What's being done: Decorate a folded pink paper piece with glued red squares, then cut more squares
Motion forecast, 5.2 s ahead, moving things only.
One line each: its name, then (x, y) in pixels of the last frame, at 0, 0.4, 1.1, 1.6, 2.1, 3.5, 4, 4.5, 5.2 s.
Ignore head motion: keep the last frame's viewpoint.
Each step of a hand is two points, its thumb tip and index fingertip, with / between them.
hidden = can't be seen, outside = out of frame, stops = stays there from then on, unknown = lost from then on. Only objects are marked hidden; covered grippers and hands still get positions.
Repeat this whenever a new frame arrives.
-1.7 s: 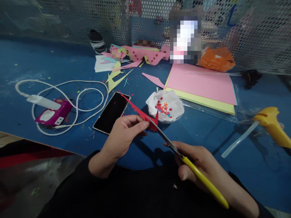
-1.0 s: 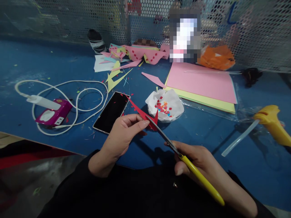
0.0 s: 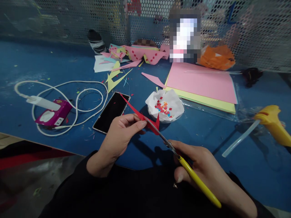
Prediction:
yellow-handled scissors: (181, 159) (180, 159) (180, 159) (179, 159) (187, 149) (174, 152) (184, 157) (175, 161) (173, 161)
red paper strip: (141, 116) (141, 117) (141, 117) (141, 116) (142, 118) (157, 152) (141, 124) stops
left hand: (149, 122)/(149, 124) (150, 122)/(148, 125) (148, 121)/(148, 124) (149, 121)/(147, 125) (148, 120)/(146, 121) (153, 150)/(156, 155) (142, 125)/(141, 125) (146, 127)/(143, 126) (143, 125)/(141, 124)
right hand: (170, 177)/(167, 159) (168, 172)/(162, 156) (165, 179)/(170, 161) (166, 172)/(165, 159) (174, 158)/(166, 140) (160, 153)/(154, 138) (169, 171)/(167, 146) (163, 166)/(163, 143) (163, 166)/(165, 140)

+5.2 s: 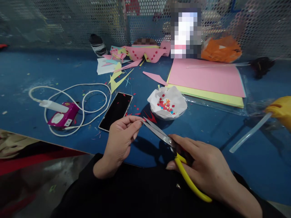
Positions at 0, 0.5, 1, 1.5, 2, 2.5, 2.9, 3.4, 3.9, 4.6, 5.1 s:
yellow-handled scissors: (177, 157) (177, 156) (178, 156) (182, 152) (199, 136) (193, 136) (188, 138) stops
red paper strip: (144, 121) (145, 121) (145, 122) (144, 120) (158, 104) (163, 96) (163, 99) (163, 99) stops
left hand: (146, 122)/(144, 121) (146, 122)/(145, 121) (147, 123)/(145, 123) (144, 117)/(145, 121) (160, 105)/(158, 104) (164, 95)/(162, 100) (164, 100)/(161, 102) (166, 100)/(161, 101) (165, 102)/(161, 103) stops
right hand: (167, 162)/(169, 137) (167, 162)/(168, 138) (168, 160)/(167, 138) (169, 155)/(167, 142) (185, 140)/(179, 122) (177, 139)/(179, 127) (175, 141)/(176, 126) (174, 142)/(175, 128) (177, 138)/(174, 128) (176, 138)/(175, 131) (177, 138)/(176, 133)

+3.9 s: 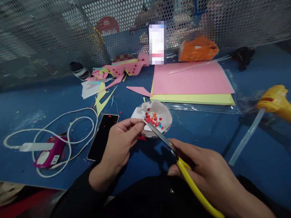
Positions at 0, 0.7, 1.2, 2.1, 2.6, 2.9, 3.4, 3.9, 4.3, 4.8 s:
yellow-handled scissors: (180, 162) (180, 160) (180, 160) (179, 162) (179, 162) (179, 162) (179, 162) (180, 162) (182, 162) (186, 140)
red paper strip: (145, 122) (145, 122) (146, 122) (144, 122) (144, 123) (144, 123) (144, 124) (145, 124) (142, 125) (157, 141)
left hand: (147, 123)/(145, 124) (147, 122)/(146, 123) (148, 123)/(146, 124) (147, 122)/(145, 122) (147, 123)/(146, 125) (145, 123)/(145, 123) (147, 125)/(146, 125) (147, 124)/(146, 123) (142, 122)/(142, 121) (157, 136)/(153, 140)
right hand: (168, 163)/(165, 147) (167, 162)/(166, 151) (167, 164)/(168, 153) (162, 174)/(168, 147) (168, 163)/(166, 144) (168, 162)/(167, 143) (167, 165)/(166, 146) (168, 162)/(166, 148) (167, 166)/(168, 146) (163, 146)/(165, 126)

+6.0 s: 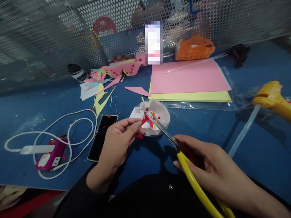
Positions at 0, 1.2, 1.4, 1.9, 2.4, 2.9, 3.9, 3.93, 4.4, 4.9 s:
yellow-handled scissors: (181, 157) (176, 161) (176, 161) (177, 160) (178, 159) (177, 163) stops
right hand: (174, 159)/(171, 152) (173, 165)/(163, 154) (173, 164)/(163, 153) (173, 162)/(167, 158) (168, 171)/(169, 156) (169, 181)/(167, 156) (167, 168)/(167, 161) (167, 167)/(168, 162) (168, 164)/(170, 161) (168, 175)/(172, 163)

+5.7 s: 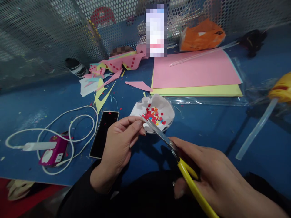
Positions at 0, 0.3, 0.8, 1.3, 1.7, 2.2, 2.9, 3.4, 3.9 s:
left hand: (145, 121)/(145, 124) (145, 120)/(145, 123) (145, 119)/(145, 123) (144, 119)/(143, 120) (141, 118)/(142, 119) (146, 120)/(146, 125) (146, 120)/(146, 121) (142, 118)/(142, 118) (143, 119)/(144, 122)
right hand: (167, 178)/(167, 149) (168, 167)/(166, 153) (173, 165)/(168, 157) (175, 163)/(173, 158) (168, 180)/(168, 152) (170, 167)/(165, 146) (172, 160)/(167, 144) (171, 169)/(172, 154) (168, 176)/(169, 153)

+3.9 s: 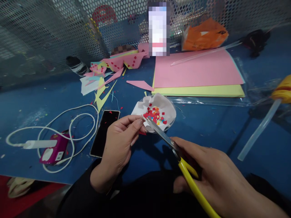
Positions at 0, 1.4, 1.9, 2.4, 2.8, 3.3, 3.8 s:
yellow-handled scissors: (181, 162) (183, 160) (184, 159) (182, 162) (182, 162) (182, 161) (204, 156)
red paper strip: (144, 119) (147, 120) (145, 118) (144, 120) (145, 122) (146, 122) (133, 114)
left hand: (145, 119)/(145, 121) (147, 119)/(148, 121) (143, 118)/(146, 120) (144, 119)/(147, 121) (146, 121)/(147, 125) (146, 120)/(147, 123) (133, 113)/(135, 115)
right hand: (169, 175)/(170, 153) (172, 160)/(170, 151) (169, 171)/(172, 148) (167, 178)/(169, 147) (172, 166)/(169, 143) (172, 164)/(168, 142) (190, 174)/(179, 133)

